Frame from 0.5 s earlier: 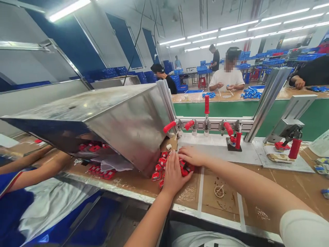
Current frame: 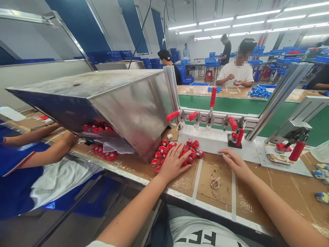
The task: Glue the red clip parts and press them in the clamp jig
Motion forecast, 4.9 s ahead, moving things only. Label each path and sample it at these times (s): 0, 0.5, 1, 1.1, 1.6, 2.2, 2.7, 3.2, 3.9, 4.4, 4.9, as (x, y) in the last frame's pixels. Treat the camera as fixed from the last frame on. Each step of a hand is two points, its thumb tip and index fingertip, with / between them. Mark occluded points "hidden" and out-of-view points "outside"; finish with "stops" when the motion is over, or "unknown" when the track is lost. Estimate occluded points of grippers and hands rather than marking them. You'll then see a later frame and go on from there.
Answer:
red plastic clip part: (283, 148) (283, 148) (283, 148) (283, 148) (283, 148) (283, 148) (284, 145) (286, 143) (218, 158) (209, 154) (213, 155)
red toggle clamp lever: (240, 137) (240, 137) (240, 137) (240, 137) (240, 137) (240, 135) (247, 134) (247, 134) (247, 134) (245, 132) (251, 111)
red toggle press lever: (297, 151) (297, 151) (297, 151) (297, 151) (297, 151) (297, 151) (298, 145) outside outside (326, 109) (326, 109)
left hand: (189, 164)/(191, 151) (194, 166)/(197, 152) (184, 149)/(186, 142) (181, 143)/(181, 139) (204, 157)/(207, 155) (231, 144)/(236, 146) (230, 141)/(234, 140) (279, 159)/(282, 153) (223, 163)/(226, 157) (211, 157)/(215, 151) (217, 160)/(216, 148)
right hand: (224, 155)/(218, 154) (222, 172)/(227, 176) (222, 174)/(225, 177) (222, 174)/(225, 178) (215, 180)/(222, 184) (246, 133)/(245, 140) (290, 141)/(285, 145) outside outside (243, 144)/(239, 139) (251, 94)/(251, 105)

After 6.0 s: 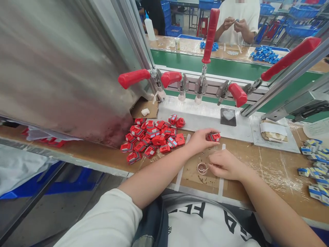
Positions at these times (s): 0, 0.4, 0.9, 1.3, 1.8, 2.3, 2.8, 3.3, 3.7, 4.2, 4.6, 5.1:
red plastic clip part: (214, 137) (216, 138) (217, 139) (217, 139) (214, 139) (214, 139) (216, 138) (216, 138) (215, 138) (217, 139) (217, 133) (221, 130)
thin glue stick: (206, 169) (225, 137) (223, 137) (224, 137) (205, 169) (207, 168) (223, 138) (222, 140) (224, 139) (225, 138) (204, 166) (204, 168)
left hand: (219, 145)/(220, 134) (220, 148)/(220, 137) (221, 148)/(220, 137) (220, 148)/(219, 138) (218, 147)/(222, 136) (217, 146)/(221, 137) (218, 147)/(222, 137) (218, 147)/(222, 137) (217, 147)/(223, 137) (219, 147)/(222, 138) (220, 139)/(218, 126) (223, 135)/(217, 127)
right hand: (210, 165)/(221, 171) (232, 134)/(236, 144) (229, 134)/(233, 144) (231, 137)/(236, 146) (209, 166)/(221, 172) (212, 163)/(223, 171) (228, 135)/(233, 145) (227, 136)/(234, 146) (230, 137)/(237, 145) (231, 135)/(237, 145) (205, 168)/(215, 172) (307, 172)/(310, 167)

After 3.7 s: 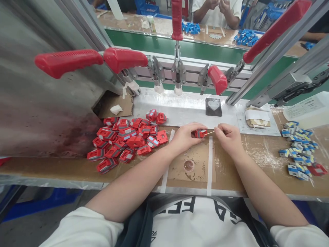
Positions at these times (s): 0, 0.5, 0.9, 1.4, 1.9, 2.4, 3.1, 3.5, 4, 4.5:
red plastic clip part: (198, 134) (200, 134) (200, 126) (200, 122) (203, 129) (205, 138) (204, 138) (209, 131) (240, 114) (257, 108)
thin glue stick: (210, 132) (211, 131) (190, 163) (190, 167) stops
blue and cream plastic insert: hidden hidden hidden hidden (256, 139) (222, 132) (212, 139) (218, 128) hidden hidden
left hand: (204, 141)/(208, 130) (206, 141)/(208, 131) (205, 133)/(203, 119) (207, 129)/(201, 119) (208, 135)/(205, 124) (203, 144)/(209, 131) (203, 143)/(209, 132) (215, 131)/(212, 132) (252, 128)/(250, 117) (267, 116)/(262, 109)
right hand: (215, 129)/(223, 137) (217, 127)/(222, 137) (190, 166)/(202, 168) (287, 154)/(289, 149) (257, 141)/(250, 133) (224, 140)/(219, 128) (210, 146)/(210, 134) (209, 138)/(213, 125) (248, 112)/(237, 123) outside

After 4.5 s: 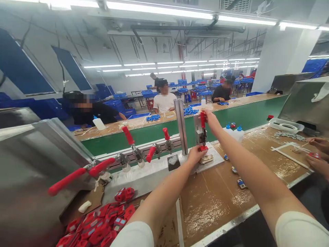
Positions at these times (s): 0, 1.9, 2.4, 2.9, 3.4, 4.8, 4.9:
red plastic clip part: (129, 194) (121, 199) (155, 205) (158, 202) (166, 189) (166, 195) (166, 194)
thin glue stick: (159, 232) (159, 232) (159, 232) (157, 231) (156, 231) (169, 187) (169, 187)
red toggle press lever: (203, 119) (207, 150) stops
right hand: (207, 106)/(200, 112) (126, 203)/(122, 198) (157, 211)/(158, 209) (154, 234)/(164, 230) (155, 230)/(166, 229) (170, 181)/(178, 188) (171, 181)/(179, 188)

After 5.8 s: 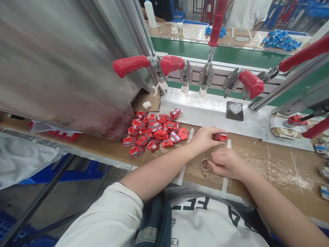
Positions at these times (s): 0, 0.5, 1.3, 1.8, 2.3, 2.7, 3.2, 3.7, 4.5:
red plastic clip part: (221, 137) (221, 137) (220, 137) (219, 136) (220, 134) (217, 126) (223, 127) (223, 132) (219, 134)
thin glue stick: (207, 163) (228, 136) (229, 137) (230, 138) (216, 156) (207, 161) stops
blue and cream plastic insert: hidden hidden hidden hidden hidden hidden (323, 187) (249, 135) (238, 132)
left hand: (224, 144)/(227, 133) (224, 144)/(228, 135) (223, 143)/(228, 134) (222, 142)/(226, 134) (226, 141)/(225, 132) (225, 133)/(221, 124) (230, 134)/(225, 121) (228, 143)/(221, 128) (217, 125)/(224, 132)
right hand: (210, 161)/(224, 168) (235, 131)/(239, 143) (235, 132)/(242, 144) (237, 133)/(244, 146) (224, 151)/(232, 162) (229, 159)/(232, 160) (320, 187)/(324, 189) (255, 138)/(246, 141) (239, 137)/(231, 128)

